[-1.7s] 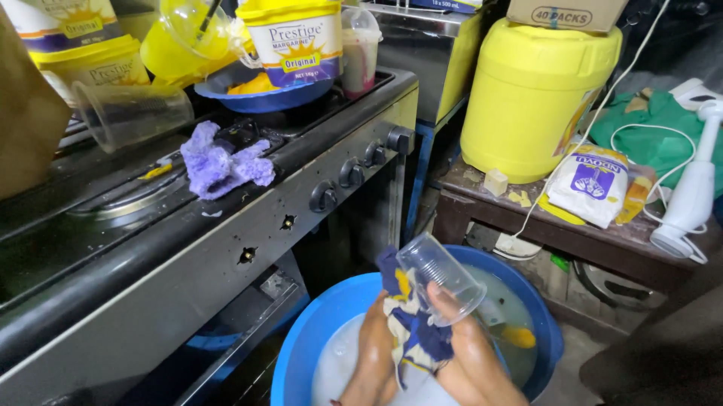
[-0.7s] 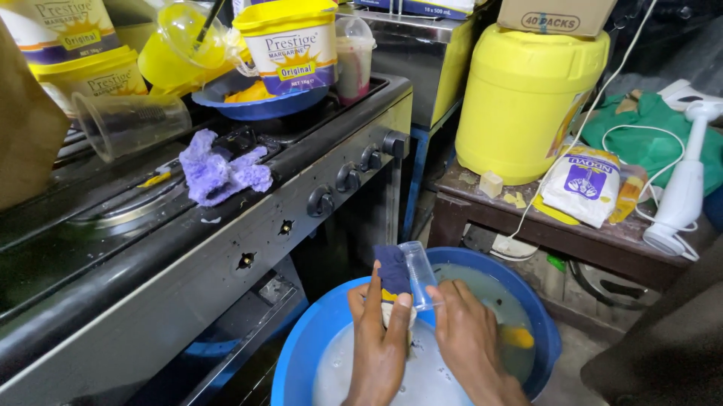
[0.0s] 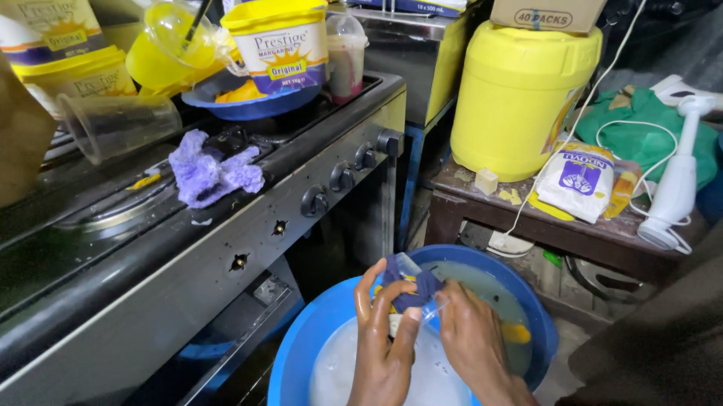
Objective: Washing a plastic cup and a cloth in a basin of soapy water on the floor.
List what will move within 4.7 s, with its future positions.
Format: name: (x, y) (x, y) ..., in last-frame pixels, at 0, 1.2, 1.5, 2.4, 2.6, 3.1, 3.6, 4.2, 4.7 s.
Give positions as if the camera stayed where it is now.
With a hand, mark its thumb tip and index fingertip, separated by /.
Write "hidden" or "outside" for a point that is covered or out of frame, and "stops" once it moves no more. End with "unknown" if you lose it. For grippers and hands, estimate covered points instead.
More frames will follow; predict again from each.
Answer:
clear plastic cup: (412, 282) (429, 306) (432, 305) (423, 374) (434, 341) (418, 270) (385, 272) (351, 258) (370, 267)
navy, white and yellow striped cloth: (407, 293) (393, 321) (408, 340) (404, 331) (405, 325) (411, 328) (385, 329) (376, 290) (391, 297)
left hand: (415, 302)/(421, 292) (372, 285)/(395, 277) (393, 296)/(419, 287) (418, 312)/(429, 308) (415, 305)/(422, 295) (396, 305)/(396, 293) (377, 301)/(379, 296) (355, 284)/(335, 291) (377, 306)/(368, 308)
right hand: (444, 298)/(445, 289) (412, 309)/(405, 332) (418, 309)/(434, 344) (414, 349)/(449, 352) (422, 316)/(452, 326) (438, 274)/(445, 307) (395, 305)/(402, 313) (405, 304)/(409, 272) (407, 279)/(419, 276)

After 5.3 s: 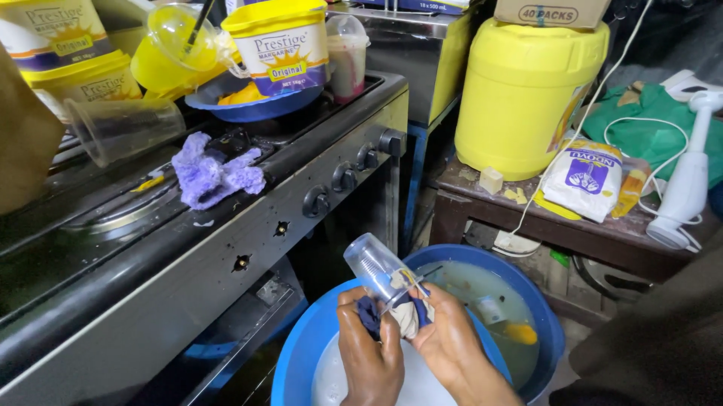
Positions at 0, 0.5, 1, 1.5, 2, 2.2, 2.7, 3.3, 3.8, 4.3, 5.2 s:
clear plastic cup: (380, 268) (383, 265) (356, 255) (376, 259) (388, 258) (399, 262) (363, 295) (367, 303) (358, 302) (365, 302) (379, 315)
navy, white and yellow striped cloth: (398, 310) (397, 322) (389, 289) (395, 294) (402, 297) (412, 297) (400, 314) (403, 319) (382, 322) (411, 331) (462, 259)
left hand: (382, 313)/(373, 297) (368, 300)/(364, 298) (352, 287)/(346, 291) (381, 300)/(371, 299) (397, 305)/(382, 302) (396, 299)/(376, 280) (371, 280)/(368, 280) (358, 273)/(355, 274) (331, 271)/(334, 271) (331, 269)/(340, 265) (378, 287)/(378, 253)
right hand: (414, 290)/(409, 287) (406, 306)/(401, 315) (420, 300)/(422, 268) (404, 276)/(405, 273) (410, 284)/(410, 282) (424, 281)/(426, 272) (406, 309)/(393, 289) (392, 312)/(413, 295) (378, 332)/(377, 296) (420, 306)/(433, 304) (466, 211)/(464, 223)

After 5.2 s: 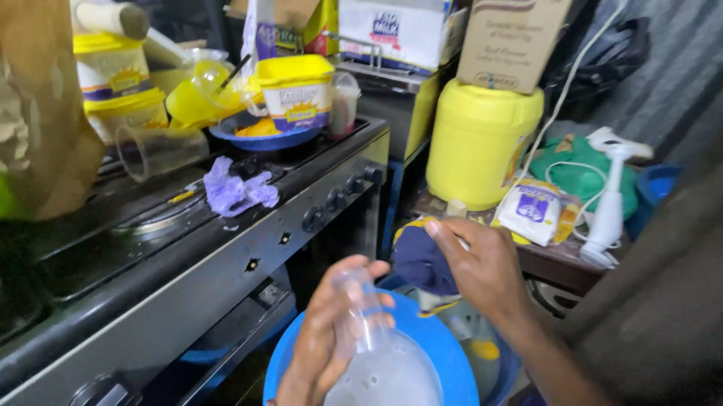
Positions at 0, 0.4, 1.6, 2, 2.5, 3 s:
clear plastic cup: (361, 309) (407, 290) (472, 285) (430, 241) hidden hidden
navy, white and yellow striped cloth: (427, 264) (454, 247) (550, 193) (533, 196) (427, 225) (460, 260)
left hand: (362, 284)/(361, 261) (432, 275)/(411, 206) (527, 289)/(524, 232) (459, 216)/(419, 183) (439, 188)/(432, 183) (409, 275)/(380, 232)
right hand: (430, 226)/(429, 236) (437, 170)/(457, 200) outside (553, 34)/(543, 14) (451, 258)/(443, 193) (519, 167)/(506, 164)

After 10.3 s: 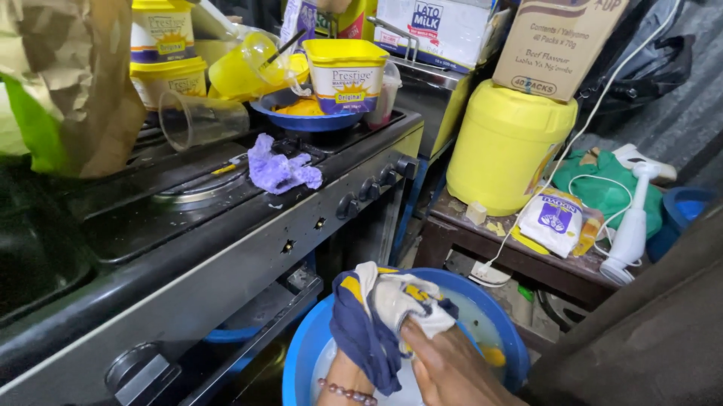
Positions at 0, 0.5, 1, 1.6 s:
clear plastic cup: hidden (402, 310) (396, 316) (369, 332)
navy, white and yellow striped cloth: (384, 316) (377, 316) (368, 327) (335, 341)
right hand: (408, 352)/(385, 304) (399, 345)/(409, 337) (414, 311)/(446, 283) (377, 308)/(393, 284)

